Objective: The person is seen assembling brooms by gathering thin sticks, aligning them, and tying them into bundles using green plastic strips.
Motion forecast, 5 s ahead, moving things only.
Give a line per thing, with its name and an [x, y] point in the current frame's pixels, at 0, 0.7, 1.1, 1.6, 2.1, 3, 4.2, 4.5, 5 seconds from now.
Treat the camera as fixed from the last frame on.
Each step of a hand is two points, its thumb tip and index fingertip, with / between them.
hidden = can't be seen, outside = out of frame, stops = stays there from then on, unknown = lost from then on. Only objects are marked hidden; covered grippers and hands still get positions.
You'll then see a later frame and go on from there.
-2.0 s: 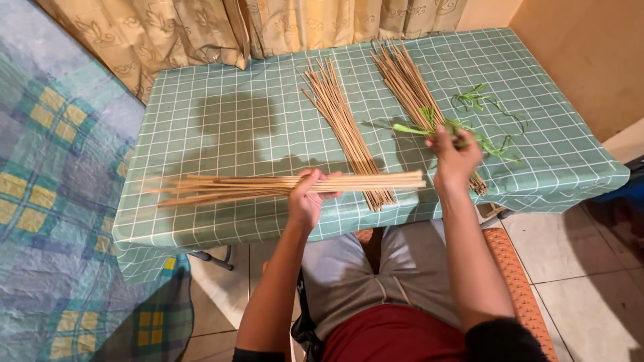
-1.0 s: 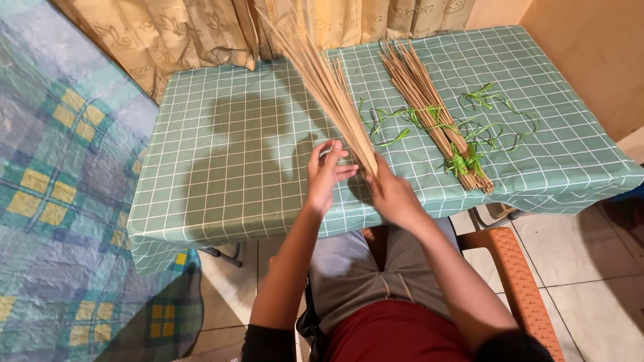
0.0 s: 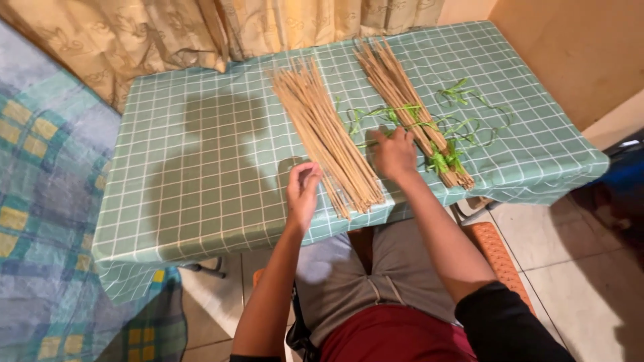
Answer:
bundle of thin sticks: [418, 114] [418, 114] [418, 114] [418, 114] [421, 110] [378, 77] [273, 188] [273, 190] [266, 194]
green plastic strip: [402, 119] [460, 104] [459, 106] [482, 91] [420, 101] stops
green plastic strip: [451, 157] [451, 157] [451, 157] [451, 157] [453, 160] [439, 120] [372, 172] [369, 172] [367, 174]
right hand: [378, 148]/[377, 137] [489, 100]/[509, 96] [438, 124]/[447, 105] [488, 105]/[494, 97] [431, 141]/[443, 140] [423, 128]/[432, 120] [445, 114]/[479, 86] [376, 169]/[384, 160] [372, 178]/[373, 166]

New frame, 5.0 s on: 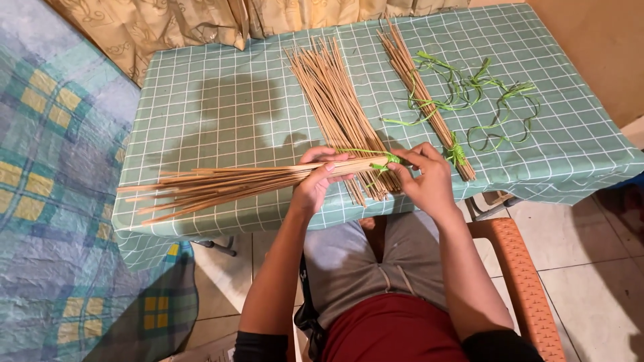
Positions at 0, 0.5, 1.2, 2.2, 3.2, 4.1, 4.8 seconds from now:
bundle of thin sticks: [282, 176] [284, 167] [290, 171] [287, 172] [293, 172] [284, 167] [283, 127]
green plastic strip: [387, 161] [385, 153] [395, 155] [391, 156] [413, 149] [406, 115] [406, 115]
left hand: [334, 163]/[335, 154] [307, 149]/[326, 153] [312, 152]/[334, 156] [307, 150]/[327, 156] [309, 149]/[325, 159] [305, 149]/[316, 161] [313, 147]/[324, 141]
right hand: [391, 165]/[392, 153] [392, 164]/[400, 157] [396, 167]/[401, 168] [387, 175]/[391, 172] [401, 157]/[413, 147] [473, 78]/[477, 81] [355, 182]/[354, 155]

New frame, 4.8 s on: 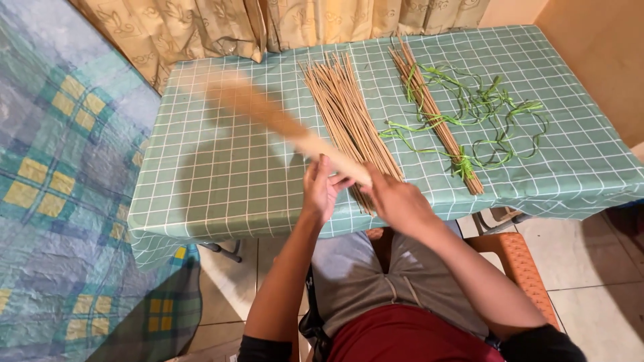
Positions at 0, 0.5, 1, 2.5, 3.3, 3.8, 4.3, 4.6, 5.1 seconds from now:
bundle of thin sticks: [297, 136] [349, 130] hidden hidden hidden hidden hidden hidden hidden
bundle of thin sticks: [435, 118] [435, 118] [435, 118] [435, 118] [435, 118] [436, 116] [463, 97] [432, 109] [290, 163]
green plastic strip: [458, 99] [458, 99] [458, 99] [458, 99] [499, 102] [506, 105] hidden hidden hidden
green plastic strip: [503, 113] [503, 113] [503, 113] [503, 113] [516, 99] [523, 112] hidden hidden hidden
green plastic strip: [415, 129] [415, 129] [415, 129] [423, 130] [508, 104] [516, 111] hidden hidden hidden
green plastic strip: [464, 166] [464, 166] [464, 166] [464, 166] [464, 166] [460, 165] [456, 164] [428, 184] [385, 194]
left hand: [325, 156]/[335, 151] [330, 159]/[332, 155] [329, 160]/[330, 157] [325, 163]/[324, 160] [329, 164]/[330, 163] [328, 164]/[327, 163] [328, 166]/[328, 163] [333, 168]/[333, 165] [348, 163]/[355, 167]
right hand: [364, 191]/[364, 165] [381, 161]/[384, 140] [406, 160]/[411, 149] [446, 137]/[448, 136] [506, 112]/[525, 103] [440, 158]/[462, 152] [461, 137]/[448, 136] [431, 155]/[429, 142] [374, 197]/[377, 179]

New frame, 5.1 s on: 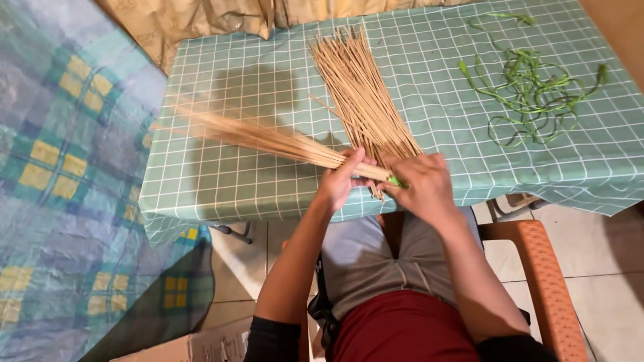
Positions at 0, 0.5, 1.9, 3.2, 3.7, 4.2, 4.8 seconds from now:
bundle of thin sticks: [297, 148] [306, 169] [299, 181] [299, 185] [296, 180] stops
green plastic strip: [395, 181] [406, 151] [416, 143] [420, 152] [417, 150] [411, 147] [409, 147]
left hand: [357, 148]/[364, 152] [353, 146]/[355, 154] [354, 148]/[357, 160] [363, 152]/[365, 161] [359, 150]/[362, 157] [352, 148]/[356, 157] [350, 147]/[351, 155]
right hand: [384, 184]/[388, 164] [406, 157]/[410, 153] [416, 155]/[415, 153] [420, 164]/[425, 162] [419, 163]/[418, 156] [406, 166]/[410, 167] [403, 160]/[404, 159]

